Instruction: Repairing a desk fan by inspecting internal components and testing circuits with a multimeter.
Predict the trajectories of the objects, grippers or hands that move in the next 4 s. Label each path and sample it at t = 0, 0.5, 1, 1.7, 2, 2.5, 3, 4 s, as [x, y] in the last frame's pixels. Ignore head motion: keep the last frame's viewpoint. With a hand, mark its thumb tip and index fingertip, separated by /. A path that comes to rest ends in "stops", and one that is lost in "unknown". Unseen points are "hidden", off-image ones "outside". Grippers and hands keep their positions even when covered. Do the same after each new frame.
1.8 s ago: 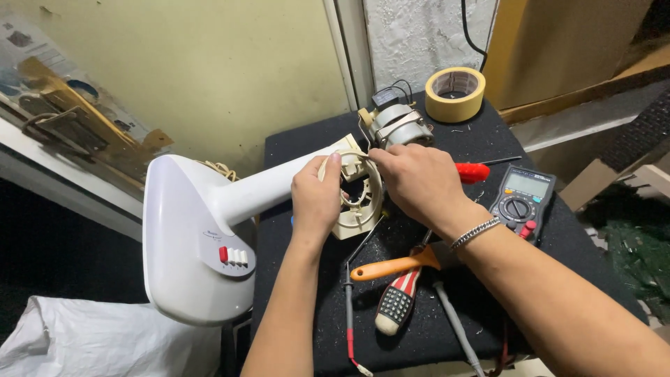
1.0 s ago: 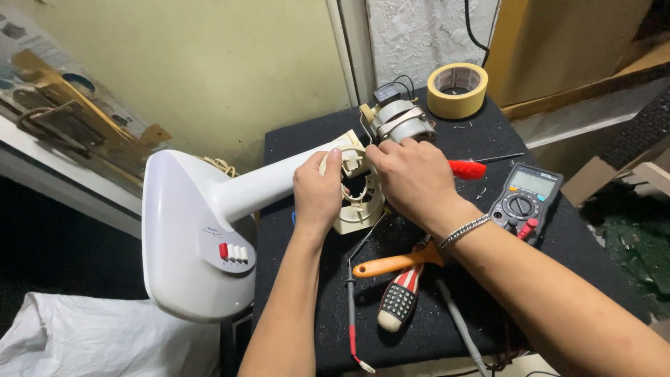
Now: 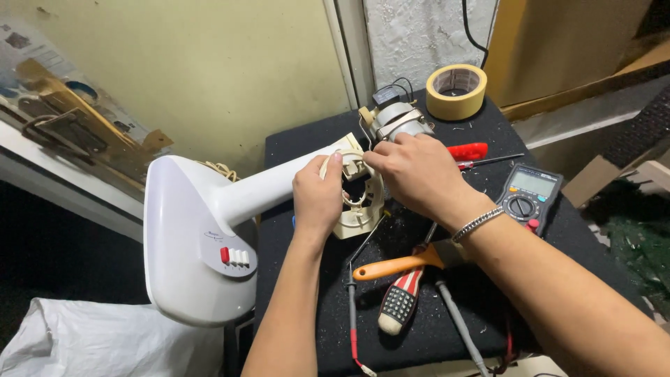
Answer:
cream plastic fan motor cover: [356, 195] [357, 197] [357, 198] [357, 201] [355, 196] [364, 185] [353, 188] [383, 187]
red utility knife: [454, 153] [450, 149] [447, 149] [444, 140] [454, 147] [479, 163] [478, 171] [419, 145]
left hand: [336, 157]/[345, 167] [336, 159]/[345, 168] [337, 160]/[346, 170] [337, 159]/[346, 172] [332, 154]/[345, 174] [356, 161]/[361, 162] [314, 143]/[343, 157] [374, 183]/[357, 158]
right hand: [387, 163]/[378, 162] [384, 162]/[376, 160] [382, 163]/[376, 164] [373, 159]/[372, 160] [381, 153]/[377, 153] [398, 125]/[388, 111] [393, 132]/[381, 116] [414, 146]/[412, 134]

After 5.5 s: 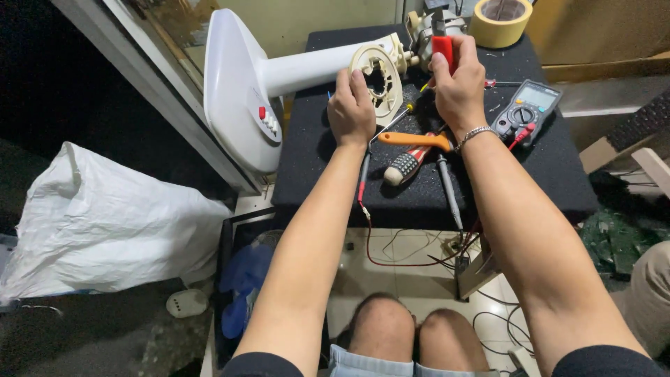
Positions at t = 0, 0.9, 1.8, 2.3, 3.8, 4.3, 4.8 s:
red utility knife: [442, 48] [437, 52] [448, 27] [487, 87] [480, 79] stops
left hand: [355, 75]/[363, 79] [360, 75]/[360, 71] [374, 45]/[376, 42] [376, 44]/[378, 45] [382, 48]/[383, 45] stops
right hand: [437, 57]/[441, 43] [434, 62]/[436, 47] [442, 22]/[446, 6] [420, 52]/[420, 42] [412, 61]/[415, 60] [414, 59]/[415, 64] [417, 54]/[416, 59]

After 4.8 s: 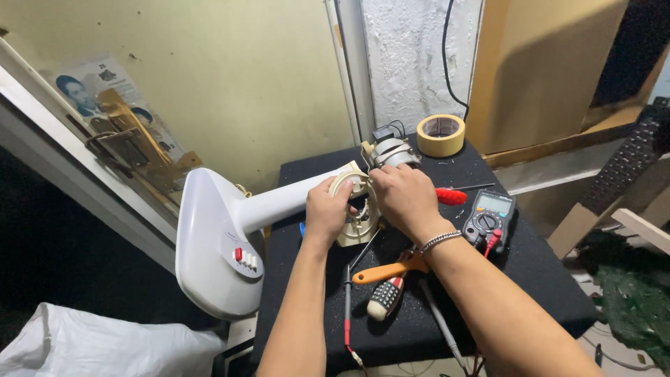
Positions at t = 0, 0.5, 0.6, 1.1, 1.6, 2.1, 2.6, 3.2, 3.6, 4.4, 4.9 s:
red utility knife: [442, 195] [439, 199] [440, 198] [439, 203] [438, 204] [440, 202] [438, 202] [438, 192] [445, 204] [397, 180] [391, 168]
left hand: [350, 182]/[352, 179] [347, 183]/[350, 181] [347, 183]/[349, 180] [347, 184]/[348, 179] [348, 184]/[350, 180] [347, 185]/[349, 180] [347, 184]/[349, 180] [350, 184]/[353, 180] [326, 168]/[340, 173] [337, 177]/[342, 176] [339, 184]/[338, 177]
right hand: [379, 182]/[380, 185] [378, 187]/[379, 188] [378, 188]/[379, 190] [379, 191]/[380, 189] [380, 190]/[381, 189] [378, 191]/[378, 192] [377, 189]/[378, 188] [377, 187]/[377, 188] [378, 180]/[380, 177] [378, 172]/[384, 161] [380, 164]/[381, 154]

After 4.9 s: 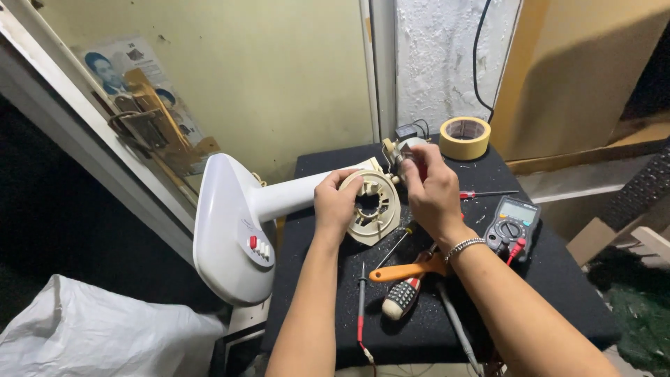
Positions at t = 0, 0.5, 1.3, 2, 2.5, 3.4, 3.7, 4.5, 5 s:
red utility knife: [417, 168] [421, 178] [398, 194] stops
left hand: [359, 180]/[359, 173] [357, 184]/[358, 180] [360, 181]/[370, 180] [360, 179]/[371, 182] [360, 180]/[372, 183] [363, 181]/[375, 181] [364, 181]/[377, 181] [359, 176]/[374, 191] [360, 177]/[374, 190]
right hand: [405, 163]/[408, 153] [400, 163]/[397, 142] [391, 199]/[389, 185] [390, 202]/[382, 188] stops

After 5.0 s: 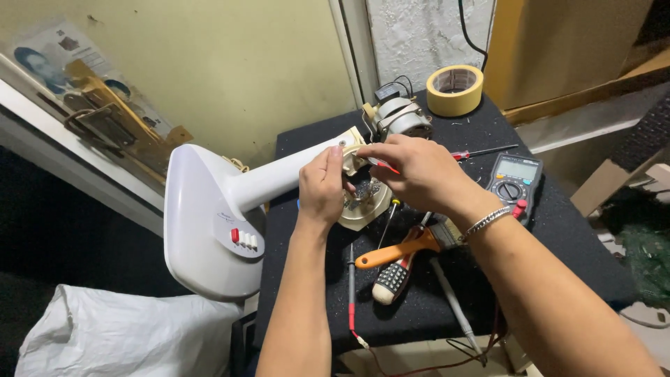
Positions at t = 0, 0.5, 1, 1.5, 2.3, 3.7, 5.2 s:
right hand: [375, 172]/[360, 156] [373, 176]/[356, 156] [383, 171]/[369, 156] [382, 171]/[369, 156] [384, 171]/[377, 156] [380, 171]/[372, 157] [380, 175]/[372, 161]

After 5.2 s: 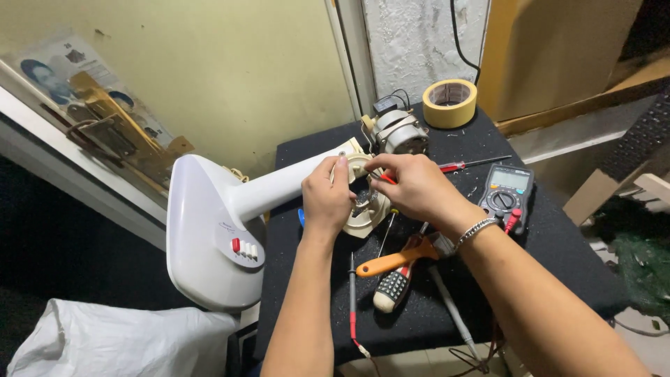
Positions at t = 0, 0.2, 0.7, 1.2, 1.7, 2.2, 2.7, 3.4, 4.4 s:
cream plastic fan motor cover: [361, 198] [362, 198] [361, 196] [362, 186] [367, 182] [368, 182] [364, 177] [364, 182] [367, 182]
red utility knife: [388, 178] [389, 176] [387, 180] [405, 225] [413, 220] [414, 220] [400, 141] [407, 218] [414, 218]
left hand: [342, 160]/[356, 165] [342, 162]/[356, 166] [337, 157]/[354, 166] [338, 154]/[355, 156] [339, 153]/[356, 152] [344, 152]/[357, 160] [350, 154]/[350, 153] stops
right hand: [376, 184]/[368, 171] [376, 181]/[368, 166] [375, 187]/[367, 174] [369, 187]/[362, 169] [375, 184]/[367, 171] [372, 184]/[364, 170] [378, 145]/[384, 121] [373, 176]/[366, 158] [382, 180]/[371, 165]

